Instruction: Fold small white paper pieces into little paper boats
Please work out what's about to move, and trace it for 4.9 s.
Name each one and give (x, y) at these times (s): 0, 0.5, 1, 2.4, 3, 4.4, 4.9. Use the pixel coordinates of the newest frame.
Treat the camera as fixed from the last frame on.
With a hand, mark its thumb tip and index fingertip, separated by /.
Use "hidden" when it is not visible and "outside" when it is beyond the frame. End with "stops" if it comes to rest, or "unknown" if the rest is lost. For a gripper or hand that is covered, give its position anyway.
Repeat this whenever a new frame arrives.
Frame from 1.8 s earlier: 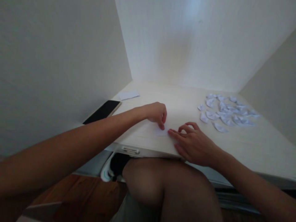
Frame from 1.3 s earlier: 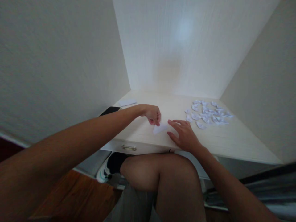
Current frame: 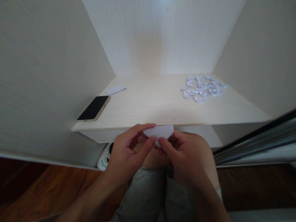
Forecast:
small folded white paper: (160, 133) (163, 132) (164, 134) (165, 136) (167, 137) (169, 141) (173, 144)
left hand: (154, 138)/(155, 125) (158, 138)/(159, 134) (165, 137)/(165, 136) (163, 137)/(157, 124) (164, 135)/(155, 126) (169, 143)/(176, 140) (174, 148)/(182, 144)
right hand: (159, 139)/(159, 144) (160, 139)/(160, 143) (160, 143)/(158, 142) (164, 139)/(166, 132) (179, 138)/(183, 129) (173, 145)/(171, 137) (177, 147)/(175, 146)

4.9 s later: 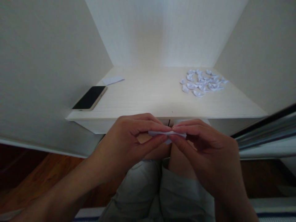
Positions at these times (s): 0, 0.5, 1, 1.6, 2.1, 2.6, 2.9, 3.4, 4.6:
small folded white paper: (167, 134) (171, 134) (175, 129) (179, 132) (153, 121) (169, 136) (192, 125) (166, 131) (156, 127)
left hand: (168, 138)/(177, 133) (173, 137)/(180, 136) (174, 130)/(175, 129) (173, 129)/(176, 132) (154, 121)/(154, 127) (170, 137)/(170, 143) (143, 120)/(139, 124) (167, 130)/(166, 129) (155, 129)/(154, 125)
right hand: (172, 136)/(170, 135) (174, 137)/(174, 136) (180, 133)/(180, 131) (179, 136)/(179, 130) (227, 132)/(242, 131) (172, 137)/(167, 142) (199, 125)/(197, 129) (162, 132)/(159, 136) (159, 133)/(154, 133)

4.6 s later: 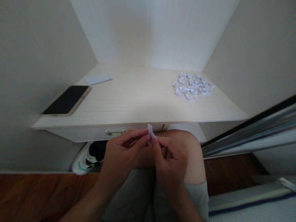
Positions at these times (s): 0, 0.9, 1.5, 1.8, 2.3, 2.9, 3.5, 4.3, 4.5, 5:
small folded white paper: (151, 134) (146, 138) (145, 137) (144, 141) (142, 145) (144, 142) (149, 140) (152, 136) stops
left hand: (151, 136)/(149, 132) (147, 138)/(148, 141) (146, 137)/(147, 141) (147, 140)/(149, 146) (147, 149)/(144, 151) (140, 143)/(141, 143) (145, 140)/(144, 142) (148, 139)/(149, 141) (148, 139)/(150, 140) (149, 138)/(152, 141)
right hand: (155, 141)/(149, 141) (149, 143)/(145, 140) (148, 143)/(145, 135) (146, 149)/(146, 139) (139, 159)/(139, 145) (141, 152)/(144, 143) (149, 139)/(149, 135) (154, 139)/(151, 134) (155, 137)/(151, 133) (154, 139)/(152, 138)

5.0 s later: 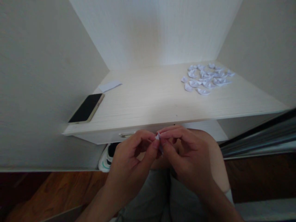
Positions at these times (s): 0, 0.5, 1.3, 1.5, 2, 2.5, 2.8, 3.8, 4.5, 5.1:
small folded white paper: (159, 141) (163, 152) (168, 155) (170, 156) (168, 150) (164, 149) (165, 150) (170, 158) (173, 150) (171, 143)
left hand: (157, 142)/(160, 145) (160, 145)/(162, 150) (169, 148)/(165, 148) (169, 147)/(168, 146) (173, 157)/(167, 144) (171, 159)/(165, 144) (175, 161)/(171, 140) (177, 170)/(176, 145) (180, 164)/(172, 141) (179, 156)/(164, 133)
right hand: (162, 142)/(159, 141) (161, 145)/(162, 138) (167, 147)/(170, 142) (172, 167)/(169, 145) (168, 167)/(166, 144) (162, 163)/(161, 148) (163, 154)/(159, 148) (170, 172)/(163, 150) (178, 162)/(169, 141) (179, 156)/(175, 146)

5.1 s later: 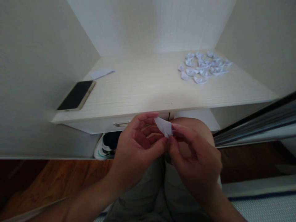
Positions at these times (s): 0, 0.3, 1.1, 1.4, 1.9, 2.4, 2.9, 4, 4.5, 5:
small folded white paper: (165, 128) (166, 128) (169, 137) (171, 142) (166, 143) (162, 144) (159, 146) (160, 148) (164, 150) (163, 151)
left hand: (172, 139)/(158, 118) (172, 141)/(160, 118) (176, 155)/(168, 122) (175, 168)/(174, 122) (176, 157)/(170, 128) (167, 156)/(163, 130) (165, 162)/(164, 130) (162, 152)/(167, 140) (163, 153)/(171, 151) (161, 151)/(165, 151)
right hand: (172, 140)/(168, 129) (172, 139)/(172, 130) (173, 142)/(170, 128) (176, 148)/(170, 122) (174, 159)/(171, 135) (160, 170)/(161, 138) (156, 162)/(155, 142) (160, 153)/(161, 146) (161, 152)/(162, 148) (165, 153)/(164, 149)

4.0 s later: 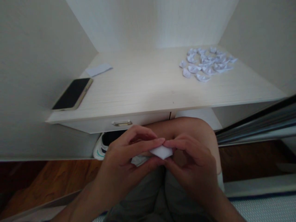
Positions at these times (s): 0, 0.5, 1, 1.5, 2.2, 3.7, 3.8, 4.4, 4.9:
small folded white paper: (161, 152) (165, 154) (164, 155) (164, 156) (164, 150) (159, 154) (158, 156) (161, 165) (184, 220)
left hand: (164, 156)/(169, 143) (165, 158)/(173, 156) (162, 156)/(167, 155) (164, 155)/(168, 157) (168, 152)/(170, 148) (167, 158)/(164, 140) (168, 160)/(165, 139) (170, 170)/(165, 142) outside/(181, 181)
right hand: (161, 156)/(162, 149) (162, 156)/(164, 152) (166, 157)/(166, 154) (166, 159)/(163, 155) (168, 155)/(164, 159) (165, 154)/(163, 161) (166, 153)/(165, 163) (163, 164)/(163, 175) (189, 217)/outside

